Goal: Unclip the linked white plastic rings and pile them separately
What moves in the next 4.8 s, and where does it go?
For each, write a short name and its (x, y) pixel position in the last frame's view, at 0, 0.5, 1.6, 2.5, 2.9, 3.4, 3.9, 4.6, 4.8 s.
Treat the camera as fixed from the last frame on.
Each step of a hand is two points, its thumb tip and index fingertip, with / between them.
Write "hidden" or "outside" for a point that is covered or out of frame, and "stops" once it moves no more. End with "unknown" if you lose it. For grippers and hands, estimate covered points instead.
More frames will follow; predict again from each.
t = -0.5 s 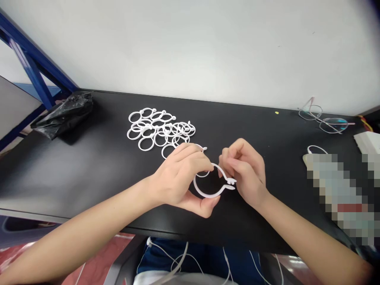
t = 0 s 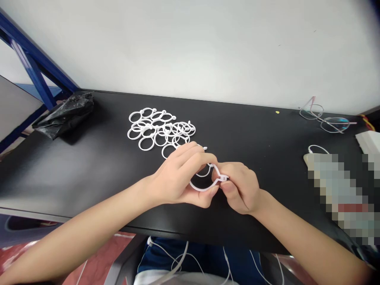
white plastic ring: (204, 176) (195, 176) (192, 173) (192, 173) (191, 173) (191, 174) (195, 170) (184, 161) (185, 161)
left hand: (221, 185)/(220, 171) (225, 209)/(210, 173) (205, 173)/(205, 175) (208, 174)/(202, 176) (206, 173)/(201, 177) (206, 173)/(202, 178) (215, 178)/(203, 167) (201, 160)/(191, 154) (197, 160)/(188, 151)
right hand: (221, 183)/(216, 189) (214, 187)/(205, 189) (211, 186)/(212, 198) (210, 186)/(213, 199) (209, 187)/(211, 200) (210, 188)/(210, 199) (219, 170)/(219, 175) (211, 162)/(208, 167) (210, 162)/(208, 167)

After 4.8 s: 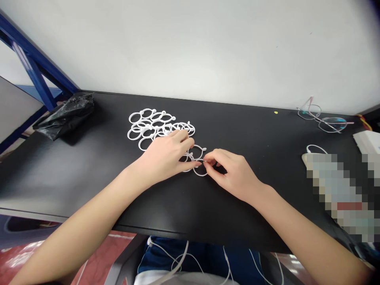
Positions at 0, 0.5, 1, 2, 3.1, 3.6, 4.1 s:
white plastic ring: (185, 162) (186, 163) (176, 156) (180, 155) (183, 158) stops
white plastic ring: (201, 168) (205, 166) (206, 166) (202, 161) (214, 160) (207, 161) hidden
white plastic ring: (196, 152) (196, 152) (196, 152) (200, 155) (204, 161) (193, 159) hidden
white plastic ring: hidden hidden (174, 157) (177, 158) (183, 182) stops
left hand: (196, 160)/(187, 151) (180, 156)/(187, 155) (172, 148)/(176, 150) (176, 148)/(181, 144) (181, 140)/(182, 130) (147, 129)/(141, 109) (159, 140)/(160, 112)
right hand: (209, 162)/(206, 167) (212, 159)/(209, 158) (211, 159)/(208, 162) (206, 156)/(202, 152) (215, 153)/(210, 149) (185, 184)/(194, 146) (165, 174)/(180, 125)

